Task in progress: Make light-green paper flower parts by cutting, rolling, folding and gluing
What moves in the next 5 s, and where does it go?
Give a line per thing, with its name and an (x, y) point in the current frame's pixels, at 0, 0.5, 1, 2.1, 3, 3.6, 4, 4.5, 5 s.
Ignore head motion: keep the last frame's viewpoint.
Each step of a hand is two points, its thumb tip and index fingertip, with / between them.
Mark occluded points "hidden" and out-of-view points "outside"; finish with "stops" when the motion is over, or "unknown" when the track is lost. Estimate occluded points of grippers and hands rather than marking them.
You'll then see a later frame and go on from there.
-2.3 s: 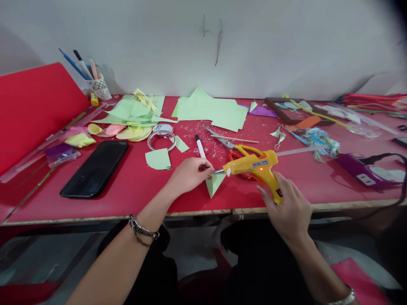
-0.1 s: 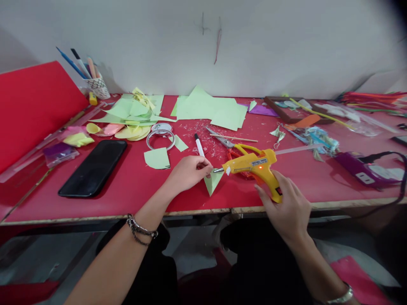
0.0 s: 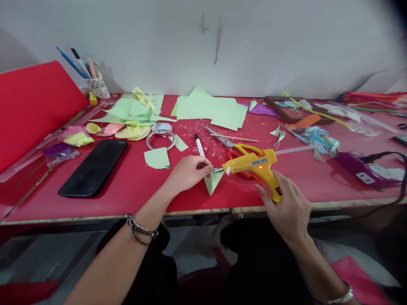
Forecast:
yellow hot glue gun: (258, 164) (258, 163) (258, 163) (255, 162) (242, 108) (234, 122) (232, 125) stops
folded light-green paper cone: (212, 181) (212, 181) (213, 181) (211, 177) (176, 148) (183, 156) (189, 159) stops
left hand: (213, 166)/(212, 174) (213, 166)/(212, 174) (214, 167)/(212, 174) (210, 163)/(209, 170) (169, 140)/(169, 147) (180, 147)/(179, 155) (185, 146)/(184, 156) stops
right hand: (258, 186)/(269, 170) (262, 185)/(269, 168) (263, 185)/(269, 168) (253, 184)/(267, 168) (243, 131)/(253, 113) (231, 142)/(243, 120) (233, 142)/(240, 123) (236, 141)/(237, 124) (236, 141)/(237, 123)

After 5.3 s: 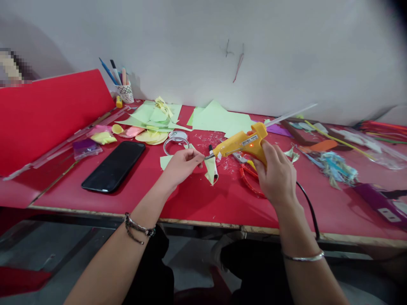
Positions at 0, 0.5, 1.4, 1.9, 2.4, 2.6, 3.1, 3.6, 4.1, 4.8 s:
yellow hot glue gun: (247, 141) (250, 140) (262, 147) (273, 144) (279, 137) (281, 136) (301, 137) (300, 137) (266, 140) (272, 139)
folded light-green paper cone: (209, 169) (207, 163) (201, 154) (201, 155) (200, 154) (201, 153) (202, 153) (203, 153) (202, 152) (204, 155)
left hand: (204, 156)/(202, 164) (200, 153)/(197, 160) (193, 148)/(189, 155) stops
right hand: (253, 158)/(256, 142) (243, 161)/(259, 142) (256, 159)/(262, 148) (260, 159)/(266, 156) (259, 157)/(269, 151) (262, 156)/(268, 156) (287, 156)/(279, 159) (287, 158)/(277, 159) (261, 156)/(265, 154) (255, 158)/(261, 157)

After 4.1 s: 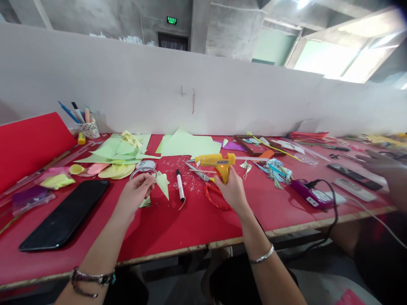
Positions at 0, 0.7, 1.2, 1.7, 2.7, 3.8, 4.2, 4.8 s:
yellow hot glue gun: (218, 162) (221, 161) (216, 165) (205, 171) (209, 167) (217, 172) (212, 171) (218, 167)
folded light-green paper cone: (162, 183) (164, 185) (165, 185) (170, 191) (163, 193) (176, 204) stops
left hand: (157, 177)/(154, 184) (158, 178)/(155, 186) (159, 179)/(157, 186) (167, 182)/(164, 187) (163, 185)/(160, 191) (251, 215)/(256, 239) (229, 205)/(234, 225) (258, 219)/(278, 227)
right hand: (216, 175)/(221, 173) (211, 178)/(216, 176) (206, 181)/(214, 176) (202, 187)/(209, 179) (209, 179)/(210, 168) (225, 177)/(221, 168) (223, 177)/(220, 172) (227, 173)/(225, 169)

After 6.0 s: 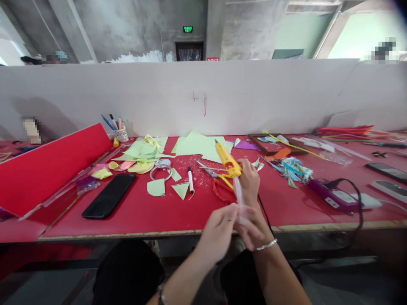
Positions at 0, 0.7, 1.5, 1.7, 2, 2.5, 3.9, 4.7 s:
yellow hot glue gun: (229, 161) (225, 165) (220, 171) (217, 172) (217, 173) (216, 171) stops
folded light-green paper cone: (181, 190) (182, 182) (178, 176) stops
left hand: (238, 202)/(254, 216) (182, 191)/(181, 194) (177, 184)/(177, 185) (178, 183)/(179, 183) (179, 184)/(180, 182) (179, 184)/(179, 183) (177, 183)/(178, 181) (176, 183)/(176, 184)

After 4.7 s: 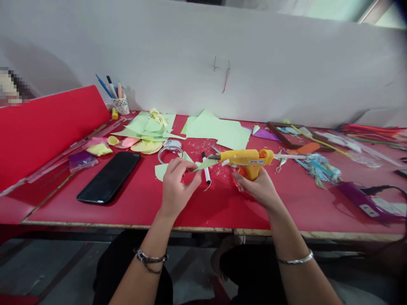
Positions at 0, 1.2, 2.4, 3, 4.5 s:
yellow hot glue gun: (249, 159) (253, 167) (251, 170) (248, 169) (253, 162)
folded light-green paper cone: (207, 163) (201, 169) (200, 166) (199, 164) (206, 163)
left hand: (197, 171)/(197, 173) (202, 167)/(202, 170) (200, 166)/(203, 169) (200, 164)/(203, 162) (204, 168)/(198, 166)
right hand: (232, 174)/(238, 172) (232, 175)/(237, 181) (234, 175)/(236, 171) (234, 175)/(235, 172) (236, 175)/(242, 180)

